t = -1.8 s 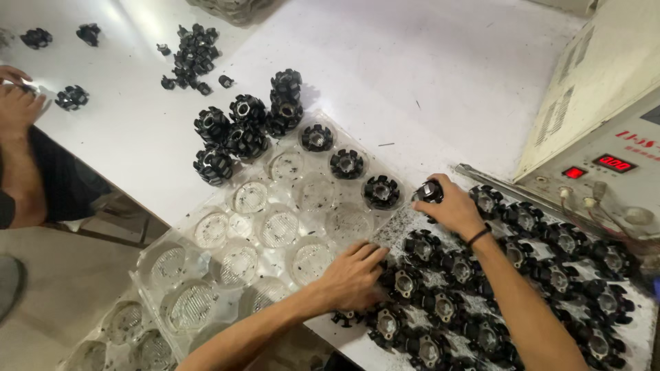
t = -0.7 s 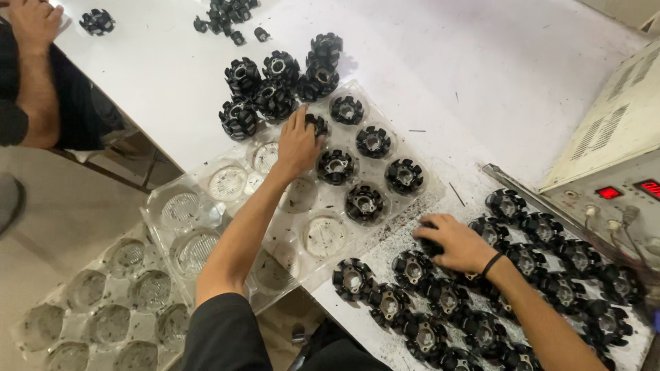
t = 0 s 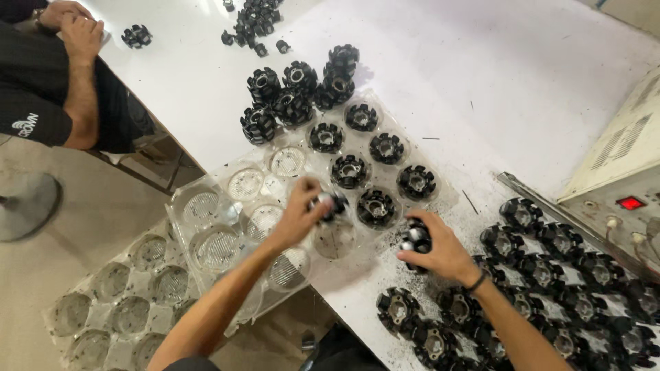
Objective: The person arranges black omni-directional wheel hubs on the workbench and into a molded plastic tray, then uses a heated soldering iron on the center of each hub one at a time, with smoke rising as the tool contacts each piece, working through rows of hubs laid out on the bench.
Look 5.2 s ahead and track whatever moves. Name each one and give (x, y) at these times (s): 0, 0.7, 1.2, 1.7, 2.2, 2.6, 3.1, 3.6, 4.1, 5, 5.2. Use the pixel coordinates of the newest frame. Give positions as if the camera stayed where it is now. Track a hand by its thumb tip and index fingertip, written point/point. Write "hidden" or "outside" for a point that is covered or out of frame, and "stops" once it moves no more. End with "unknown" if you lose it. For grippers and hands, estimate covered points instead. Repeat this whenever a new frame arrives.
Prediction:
clear plastic tray: (304, 206) (324, 206) (384, 197) (392, 196) (392, 196) (392, 196) (398, 200) (399, 192) stops
clear plastic tray: (124, 304) (124, 304) (124, 304) (124, 304) (124, 304) (124, 304) (124, 304) (124, 304) (124, 304) (173, 282) (194, 252)
black wheel hub: (330, 206) (301, 165) (366, 150) (365, 157) stops
black wheel hub: (416, 237) (323, 203) (396, 183) stops
black wheel hub: (416, 253) (434, 219) stops
black wheel hub: (398, 309) (398, 309) (398, 309) (413, 312) (322, 178) (322, 183) (335, 184) stops
black wheel hub: hidden (539, 213) (544, 210) (520, 229) (385, 235) (352, 216) (369, 216) (362, 215) stops
black wheel hub: hidden hidden (531, 215) (507, 234) (379, 245) (400, 257) stops
black wheel hub: hidden hidden hidden hidden hidden (439, 350) (439, 350) (435, 358) (295, 213) (291, 216) (291, 216)
black wheel hub: hidden hidden hidden hidden (503, 282) (503, 282) (484, 274) (465, 311) (365, 295) (325, 250) (325, 250)
black wheel hub: hidden hidden hidden hidden hidden hidden hidden (454, 321) (362, 308) (362, 295) (362, 295)
left hand: (332, 203)/(330, 206) (325, 190)/(307, 166) (404, 181)/(385, 160) (416, 328)/(415, 311) (346, 186)/(328, 181) (355, 210)/(330, 185) (377, 217)/(355, 190) (435, 364)/(433, 350) (306, 221)/(293, 214) (242, 249)/(250, 254) (151, 260)/(168, 259)
right hand: (394, 256)/(400, 217) (421, 203)/(421, 199) (521, 215)/(548, 209) (487, 247)/(517, 218) (379, 269)/(375, 230) (390, 257)/(392, 228) (502, 309)/(464, 280) (469, 340)/(451, 305) (383, 324)/(358, 291) (515, 251)/(531, 250) (512, 248)/(530, 249)

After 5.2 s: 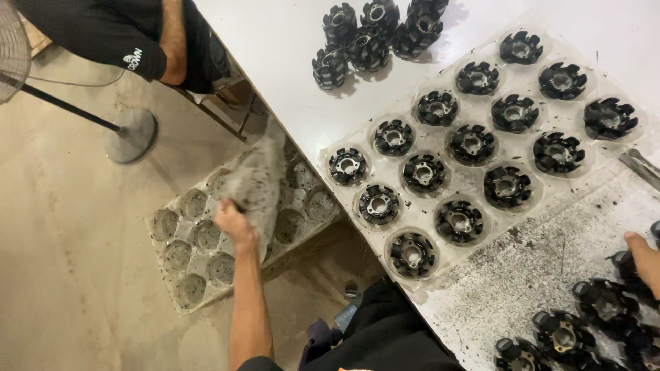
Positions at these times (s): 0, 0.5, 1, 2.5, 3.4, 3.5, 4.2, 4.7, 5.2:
clear plastic tray: (256, 191) (172, 166) (496, 121) (495, 148) stops
black wheel hub: hidden hidden hidden hidden (620, 313) (591, 341) (543, 150) (552, 24) (557, 34)
black wheel hub: hidden hidden hidden hidden (564, 345) (571, 349) (531, 164) (518, 72) (518, 72)
black wheel hub: hidden hidden hidden hidden (648, 348) (634, 349) (575, 136) (577, 149) (577, 149)
black wheel hub: hidden hidden hidden hidden (656, 344) (641, 344) (579, 129) (528, 107) (528, 107)
black wheel hub: hidden hidden hidden hidden outside outside (609, 121) (497, 132) (491, 141)
left hand: (219, 192)/(233, 194) (123, 135)/(132, 133) outside (578, 96)/(600, 67) (566, 327)/(595, 318) (547, 343)/(576, 334) (528, 178)/(529, 152) (565, 55)/(539, 28) (583, 51)/(564, 17)
right hand: (608, 234)/(634, 238) (615, 267)/outside (606, 271)/(649, 287) outside (627, 346)/outside (617, 352)/(659, 350) (551, 147)/(583, 123) (473, 152)/(495, 134) outside

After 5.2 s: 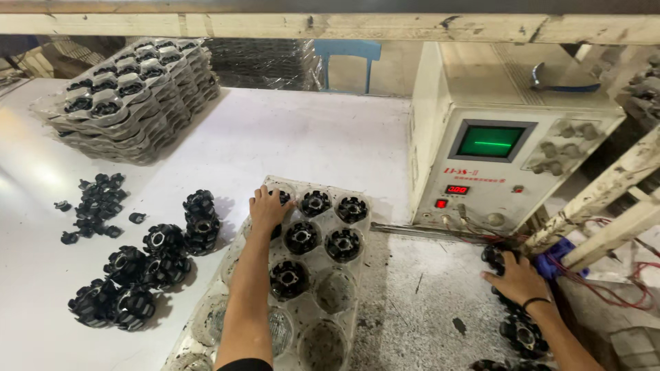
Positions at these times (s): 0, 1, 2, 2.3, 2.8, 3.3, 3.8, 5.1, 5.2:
black wheel hub: (500, 258) (515, 329) (342, 279) (333, 287) stops
black wheel hub: hidden (517, 318) (342, 265) (333, 276) (303, 341) (269, 331) stops
black wheel hub: hidden hidden hidden hidden (305, 351) (320, 346) stops
black wheel hub: hidden hidden hidden (296, 303) (244, 264) (243, 270) stops
black wheel hub: hidden hidden hidden (294, 290) (241, 255) (218, 309) (286, 144) stops
black wheel hub: hidden hidden hidden hidden hidden hidden outside (276, 166) (276, 166)
black wheel hub: hidden hidden hidden hidden hidden hidden outside outside (306, 364)
left hand: (300, 197)/(278, 186) (402, 280)/(414, 272) outside/(431, 370) (311, 312)/(300, 297) (264, 267)/(243, 261) (245, 310)/(219, 310) outside outside outside
right hand: (480, 268)/(503, 251) (497, 346)/(516, 324) (339, 308)/(341, 272) (328, 312)/(329, 285) outside/(311, 347) (429, 338)/(429, 313) outside/(527, 367) outside outside

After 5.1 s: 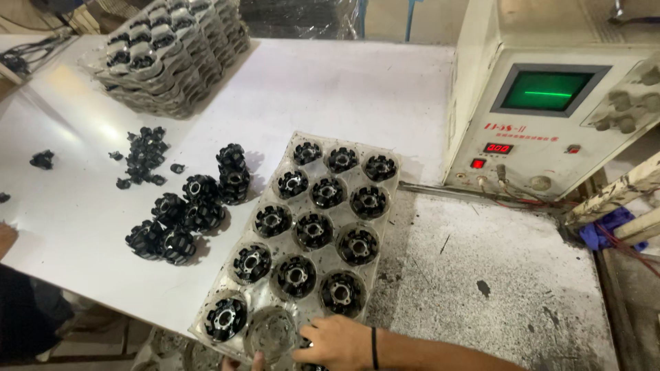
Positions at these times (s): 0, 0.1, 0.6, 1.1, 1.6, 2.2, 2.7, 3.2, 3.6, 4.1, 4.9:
clear plastic tray: (311, 237) (311, 237) (313, 234) (344, 161) (360, 87) stops
black wheel hub: (311, 350) (284, 356) (340, 123) stops
black wheel hub: (313, 361) (328, 308) (375, 130) stops
stack of black wheel hubs: (233, 173) (233, 173) (233, 173) (233, 173) (233, 168) (334, 211) (393, 231) (388, 229) (394, 227) (394, 227) hidden
stack of black wheel hubs: (203, 202) (203, 202) (203, 202) (203, 202) (203, 202) (203, 202) (204, 198) (303, 217) (344, 229) (344, 229) hidden
stack of black wheel hubs: (146, 239) (146, 239) (146, 239) (146, 239) (146, 239) (146, 239) (146, 239) (146, 239) (172, 237) (296, 230) (305, 222)
left hand: (242, 319)/(242, 320) (247, 319)/(245, 320) (265, 311)/(247, 317) (332, 223)/(296, 234) (249, 152)/(227, 138) (314, 189)/(293, 183) (213, 174)/(193, 168) (276, 193)/(259, 177) (182, 215)/(164, 211) (321, 224)/(303, 205) (387, 274)/(380, 248)
right hand: (307, 370)/(291, 355) outside/(274, 348) (392, 243)/(396, 222) (403, 246)/(404, 221) (403, 243)/(406, 220) (404, 246)/(408, 210) (411, 258)/(417, 212) (408, 252)/(412, 208) (411, 238)/(413, 200) (401, 248)/(404, 213) (434, 256)/(448, 251)

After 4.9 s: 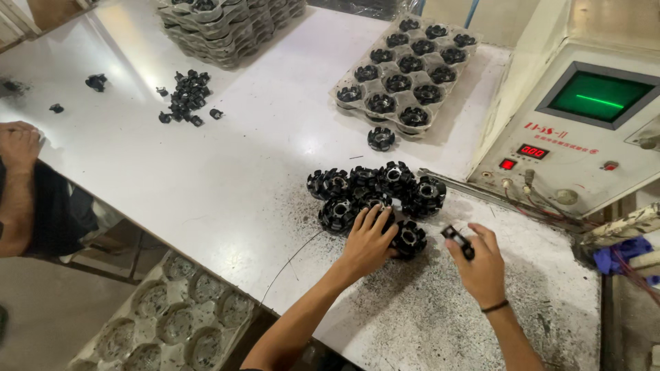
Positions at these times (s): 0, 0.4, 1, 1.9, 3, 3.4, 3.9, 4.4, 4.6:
black wheel hub: (458, 243) (489, 287) (497, 342) (537, 291) (543, 280) (553, 283) stops
black wheel hub: (379, 214) (408, 240) (493, 282) (560, 250) stops
black wheel hub: hidden hidden hidden (419, 204) (459, 236) (531, 342) (546, 319) (547, 320) (550, 322)
black wheel hub: hidden hidden hidden hidden hidden (446, 245) (441, 238) outside outside
left hand: (396, 252)/(395, 226) (411, 259)/(406, 242) (487, 312)/(493, 291) (561, 269)/(568, 252) (461, 260)/(458, 245) (517, 303)/(541, 288) (490, 272)/(479, 245) outside/(505, 369) (475, 294)/(465, 262)
right hand: (445, 245)/(459, 245) (476, 305)/(493, 295) (490, 354)/(495, 332) (519, 300)/(535, 297) (530, 296)/(542, 286) (515, 356)/(528, 338) (517, 337)/(541, 331) (538, 358)/(545, 336) outside

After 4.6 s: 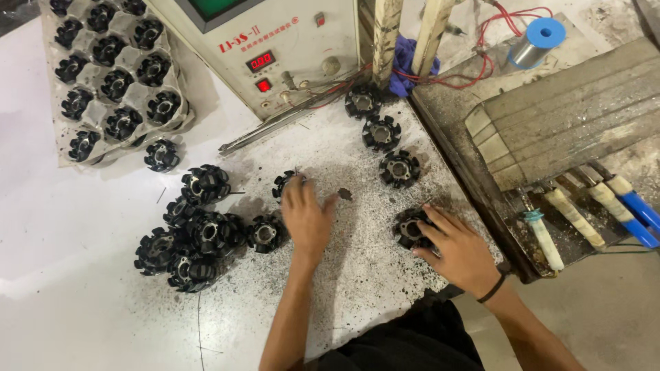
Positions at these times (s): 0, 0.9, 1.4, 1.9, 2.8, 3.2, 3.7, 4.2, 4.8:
black wheel hub: (415, 229) (420, 207) stops
black wheel hub: (289, 187) (436, 261) (440, 244) stops
black wheel hub: (265, 233) (265, 233) (266, 231) (306, 231) (347, 208) (343, 155) stops
black wheel hub: (211, 232) (211, 232) (211, 232) (212, 228) (322, 163) (326, 120) stops
black wheel hub: (205, 183) (205, 183) (205, 183) (205, 183) (205, 183) (205, 183) (206, 175) (236, 177) (366, 193)
left hand: (344, 199)/(315, 184) (417, 235)/(417, 212) (302, 231)/(285, 217) (237, 231)/(219, 232) (331, 182)/(323, 165) (338, 131)/(327, 120) (226, 153)/(192, 149) (259, 193)/(240, 180) (349, 172)/(343, 156)
right hand: (417, 243)/(421, 219) (427, 284)/(440, 264) (422, 257)/(431, 236) (331, 239)/(320, 225) (351, 229)/(357, 209) (345, 175)/(354, 161) (358, 183)/(354, 159) (347, 170)/(350, 155) (367, 217)/(373, 199)

